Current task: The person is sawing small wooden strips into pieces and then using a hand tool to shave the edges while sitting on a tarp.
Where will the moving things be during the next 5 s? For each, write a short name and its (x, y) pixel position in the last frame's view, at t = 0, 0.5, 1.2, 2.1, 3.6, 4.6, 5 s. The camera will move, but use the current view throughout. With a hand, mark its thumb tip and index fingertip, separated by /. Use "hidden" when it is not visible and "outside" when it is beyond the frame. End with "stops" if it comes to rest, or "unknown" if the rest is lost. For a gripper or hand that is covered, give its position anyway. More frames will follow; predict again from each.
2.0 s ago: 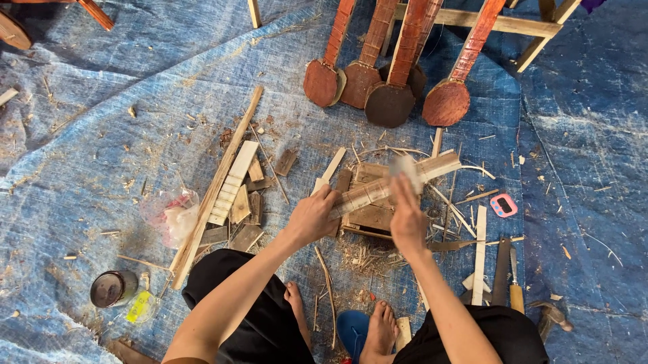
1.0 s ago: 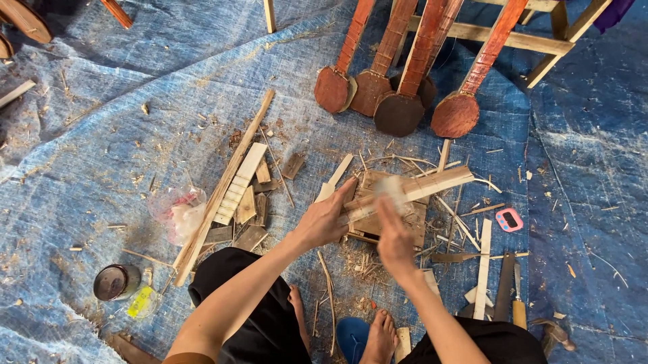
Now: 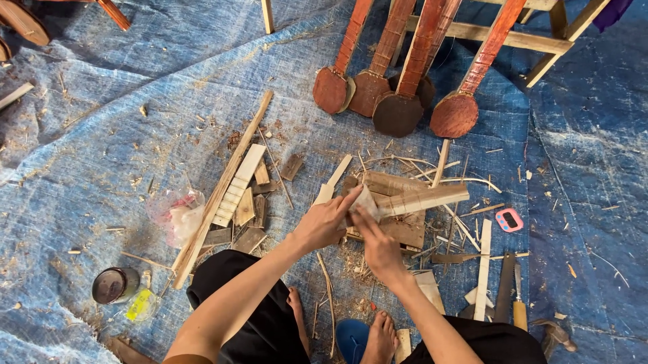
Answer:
fretted wooden strip: (400, 204) (399, 203) (404, 194) (403, 192) (393, 190) (380, 176) (394, 210)
folded sandpaper: (364, 203) (372, 199) (390, 194) (392, 195) (393, 185) (429, 190) (425, 179)
left hand: (340, 227)/(357, 185) (338, 227)/(355, 182) (340, 225)/(351, 178) (339, 223)/(350, 179) (342, 227)/(351, 217) (349, 218)/(353, 224) (345, 239)/(350, 234)
right hand: (370, 229)/(350, 212) (379, 226)/(361, 207) (389, 222)/(373, 198) (389, 221)/(373, 198) (389, 216)/(373, 196) (441, 204)/(441, 186) (448, 197)/(445, 194)

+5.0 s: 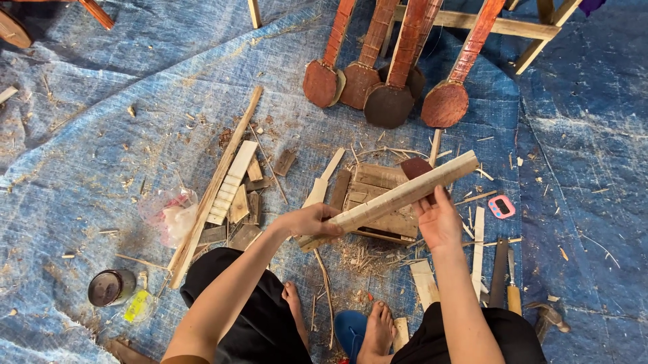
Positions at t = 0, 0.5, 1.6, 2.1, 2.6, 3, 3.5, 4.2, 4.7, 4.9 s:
fretted wooden strip: (387, 201) (351, 196) (332, 211) (333, 209) (360, 203) (378, 204) (380, 196) (379, 196) (385, 193) (381, 200)
folded sandpaper: (417, 170) (436, 180) (401, 179) (376, 185) (388, 180) (346, 198) (346, 196) (382, 179) (366, 183) (470, 163)
left hand: (339, 232)/(344, 227) (353, 210)/(348, 206) (338, 221)/(341, 201) (339, 221)/(340, 200) (330, 232)/(341, 202) (327, 225)/(329, 207) (327, 219)/(330, 200) (326, 220)/(332, 196) (329, 220)/(334, 196) (329, 225)/(334, 202)
right hand: (441, 186)/(437, 184) (440, 197)/(441, 190) (405, 209)/(392, 181) (384, 217)/(368, 187) (395, 202)/(383, 184) (352, 225)/(338, 207) (356, 226)/(339, 204) (388, 204)/(374, 182) (377, 207)/(358, 190) (463, 197)/(465, 169)

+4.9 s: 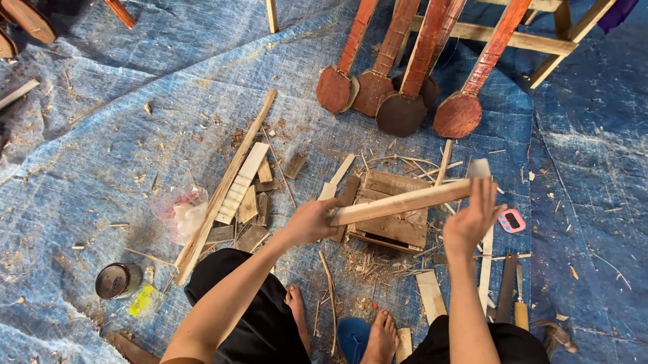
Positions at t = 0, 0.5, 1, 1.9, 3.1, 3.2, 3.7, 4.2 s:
fretted wooden strip: (389, 205) (380, 202) (374, 216) stops
folded sandpaper: (479, 172) (378, 195) (380, 193) (424, 181) (353, 205) (379, 191) (395, 184) (404, 181)
left hand: (336, 229)/(342, 207) (351, 228)/(358, 231) (339, 235)/(352, 235) (344, 224)/(356, 233) (336, 232)/(347, 231) (338, 233)/(350, 232) (335, 234)/(349, 232) (333, 236)/(348, 234)
right hand: (472, 206)/(474, 177) (382, 221)/(373, 201) (388, 221)/(370, 198) (425, 211)/(420, 183) (370, 234)/(351, 213) (390, 215)/(371, 196) (404, 209)/(387, 190) (411, 209)/(396, 187)

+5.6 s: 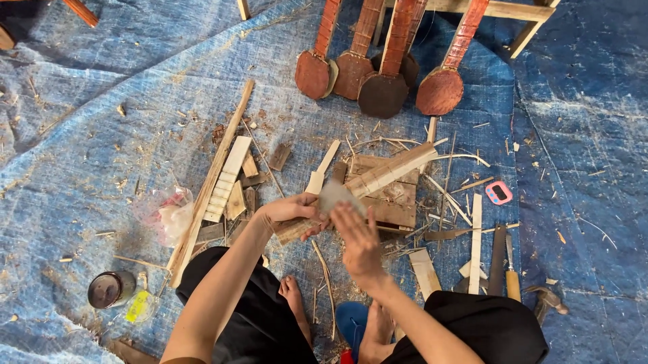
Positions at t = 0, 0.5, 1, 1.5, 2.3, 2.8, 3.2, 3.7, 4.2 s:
fretted wooden strip: (356, 190) (355, 190) (358, 192) (358, 194) (357, 193) (346, 201) (364, 134) (341, 122) (357, 182)
folded sandpaper: (339, 199) (331, 201) (332, 196) (349, 188) (444, 157) (427, 159) (454, 175) (588, 306) outside
left hand: (320, 218)/(329, 215) (319, 220)/(331, 217) (320, 223)/(328, 224) (318, 222)/(331, 220) (320, 217)/(337, 214) (337, 220)/(342, 216) (350, 204)/(354, 194) (362, 200)/(358, 186) (368, 178)/(374, 171)
right hand: (345, 228)/(329, 209) (342, 231)/(323, 213) (345, 222)/(325, 206) (358, 214)/(341, 196) (446, 187)/(443, 162) (441, 189)/(434, 164) (473, 210)/(463, 178) (574, 325)/(571, 292) outside/(463, 360)

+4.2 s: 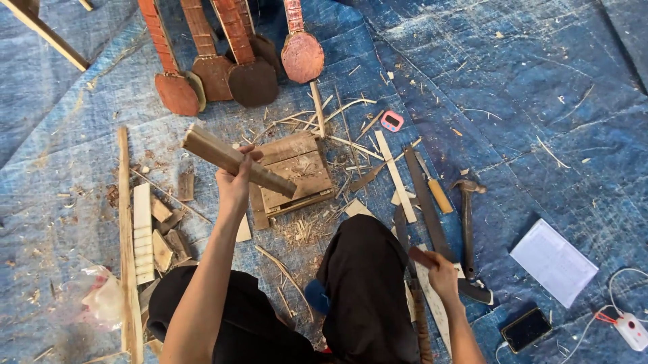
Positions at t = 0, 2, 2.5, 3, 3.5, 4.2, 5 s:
fretted wooden strip: (241, 165) (265, 168) (272, 163) (273, 161) (259, 156) (271, 160) (279, 152)
folded sandpaper: (422, 258) (418, 202) (418, 202) (418, 202) (418, 202) hidden hidden
curved billhook knife: (413, 283) (413, 283) (413, 283) (427, 266) (475, 210) (376, 202) (305, 192)
left hand: (249, 156)/(251, 147) (267, 162)/(271, 151) (277, 157)/(280, 144) (276, 157)/(279, 142) (262, 154)/(263, 141) (269, 161)/(266, 161) (280, 159)/(276, 160)
right hand: (437, 268)/(424, 253) (450, 266)/(470, 257) (439, 273)/(455, 258) (429, 278)/(438, 277) (471, 219)/(463, 222) (377, 167)/(345, 163) (293, 143)/(270, 118)

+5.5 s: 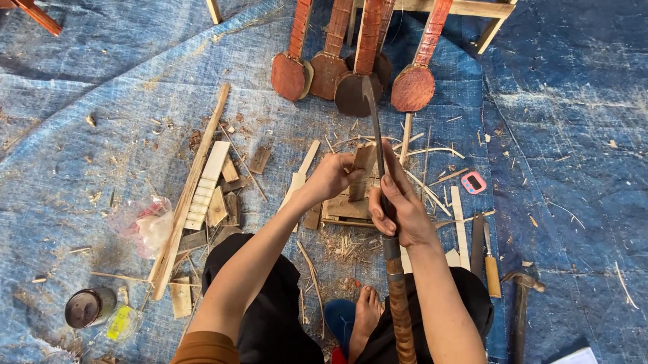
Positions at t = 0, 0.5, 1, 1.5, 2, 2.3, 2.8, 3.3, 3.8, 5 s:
fretted wooden strip: (361, 170) (362, 170) (362, 167) (359, 167) (356, 164) (358, 167) (336, 145) (348, 162) (349, 171) (339, 172)
curved billhook knife: (389, 224) (391, 224) (392, 223) (390, 225) (397, 226) (392, 225) (403, 225) (386, 230) (375, 230) (367, 242)
left hand: (362, 176)/(356, 178) (364, 175)/(356, 179) (362, 175)/(355, 177) (359, 174)/(355, 173) (350, 172)/(353, 171) (353, 175)/(353, 176) (334, 150)/(335, 146) (343, 167)/(345, 166) (335, 159)/(340, 147) (325, 160)/(331, 147)
right hand: (386, 175)/(382, 140) (389, 174)/(383, 140) (391, 176)/(384, 141) (388, 177)/(380, 144) (403, 174)/(384, 147) (394, 174)/(383, 145) (406, 175)/(396, 150) (386, 180)/(375, 157) (374, 180)/(363, 156) (364, 194)/(349, 174)

